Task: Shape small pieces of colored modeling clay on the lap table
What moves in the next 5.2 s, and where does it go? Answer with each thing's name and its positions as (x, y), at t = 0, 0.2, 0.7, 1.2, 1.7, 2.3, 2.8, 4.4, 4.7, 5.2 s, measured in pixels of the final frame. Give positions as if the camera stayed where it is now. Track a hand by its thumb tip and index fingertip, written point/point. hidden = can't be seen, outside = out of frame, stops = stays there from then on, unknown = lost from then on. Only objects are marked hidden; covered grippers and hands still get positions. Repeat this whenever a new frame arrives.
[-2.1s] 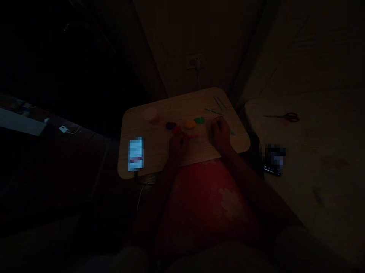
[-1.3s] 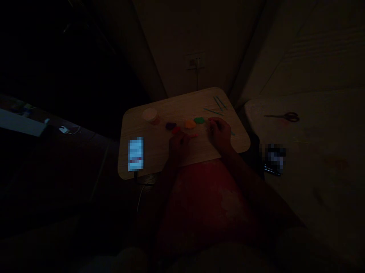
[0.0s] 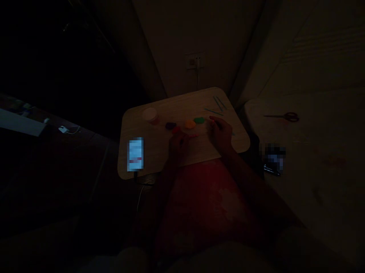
right hand: (212, 121)/(208, 119) (210, 122)/(208, 122) (208, 123)/(210, 128) (211, 121)/(207, 127) (210, 122)/(207, 120) (206, 125)/(210, 126) (211, 122)/(208, 125) (211, 122)/(209, 119) (211, 122)/(208, 121) (210, 123)/(208, 124)

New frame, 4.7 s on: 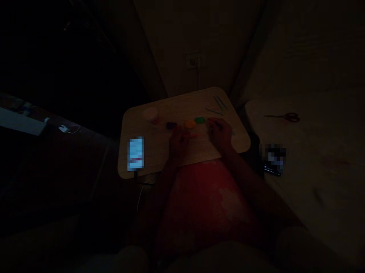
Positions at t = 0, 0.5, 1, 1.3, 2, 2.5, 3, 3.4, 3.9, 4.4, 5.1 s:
left hand: (187, 134)/(189, 137) (187, 135)/(190, 137) (187, 135)/(189, 137) (187, 135)/(190, 137) (187, 134)/(190, 137) (187, 135)/(190, 137) (186, 133)/(190, 133) (190, 137)/(191, 135) (190, 136)/(191, 135) (190, 136)/(191, 136) (198, 139)/(195, 129)
right hand: (211, 122)/(208, 121) (211, 123)/(209, 124) (207, 125)/(207, 128) (206, 124)/(209, 130) (209, 124)/(205, 120) (206, 125)/(208, 130) (208, 123)/(204, 120) (204, 127)/(203, 126) (207, 124)/(202, 127) (205, 124)/(202, 123) (208, 121)/(209, 133)

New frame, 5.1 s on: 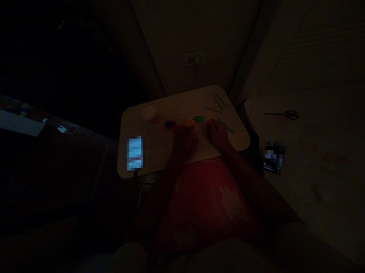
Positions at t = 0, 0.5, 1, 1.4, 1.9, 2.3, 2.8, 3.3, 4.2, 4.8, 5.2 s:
left hand: (197, 138)/(194, 128) (196, 137)/(195, 135) (195, 137)/(194, 136) (196, 136)/(194, 136) (195, 135)/(193, 134) (195, 135)/(192, 134) (195, 136)/(193, 136) (176, 143)/(174, 143) (172, 140)/(171, 139) (186, 131)/(188, 132) (189, 133)/(191, 126)
right hand: (207, 120)/(208, 132) (203, 125)/(202, 126) (204, 122)/(209, 133) (203, 125)/(200, 127) (196, 133)/(197, 133) (196, 135)/(195, 133) (196, 136)/(195, 136) (202, 134)/(196, 133) (199, 135)/(196, 134) (195, 133)/(193, 133) (197, 132)/(195, 127)

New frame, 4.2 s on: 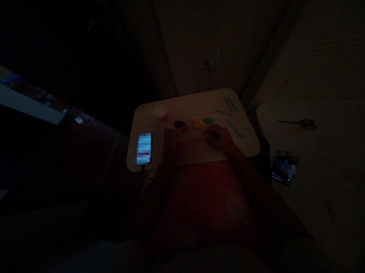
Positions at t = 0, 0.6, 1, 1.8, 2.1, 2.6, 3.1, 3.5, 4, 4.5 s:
thin red clay strip: (198, 141) (200, 134) (201, 131) hidden hidden hidden hidden (201, 133) stops
left hand: (180, 139)/(179, 137) (195, 131)/(197, 132) (198, 134)/(200, 126) (202, 136)/(201, 137) (201, 136)/(201, 138) (202, 137)/(201, 139) (202, 138)/(204, 140) (199, 135)/(200, 140) (196, 132)/(199, 132) (196, 132)/(197, 133)
right hand: (207, 137)/(204, 135) (204, 134)/(201, 134) (205, 133)/(204, 128) (200, 138)/(199, 136) (200, 139)/(198, 137) (200, 140)/(197, 136) (202, 141)/(196, 139) (212, 130)/(210, 135) (210, 132)/(203, 129) (208, 133)/(207, 134)

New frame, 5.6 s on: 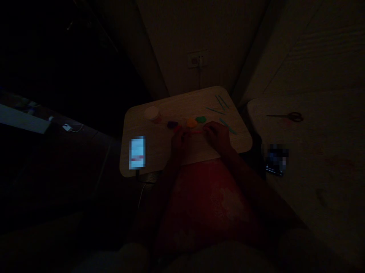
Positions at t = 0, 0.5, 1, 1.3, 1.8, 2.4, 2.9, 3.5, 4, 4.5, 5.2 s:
right hand: (205, 128)/(202, 130) (206, 126)/(202, 122) (203, 130)/(204, 131) (203, 128)/(207, 132) (206, 126)/(203, 128) (210, 123)/(204, 119) (209, 124)/(206, 130) (208, 125)/(205, 122) (209, 125)/(206, 126) (208, 125)/(206, 126) (210, 122)/(207, 119)

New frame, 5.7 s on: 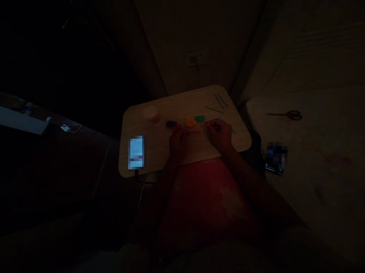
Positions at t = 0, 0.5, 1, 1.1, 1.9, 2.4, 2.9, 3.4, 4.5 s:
right hand: (207, 125)/(206, 126) (211, 120)/(213, 131) (211, 121)/(206, 122) (213, 120)/(207, 119) (204, 127)/(208, 130) (209, 123)/(204, 124) (208, 123)/(204, 124) (205, 125)/(211, 129) (206, 126)/(206, 128)

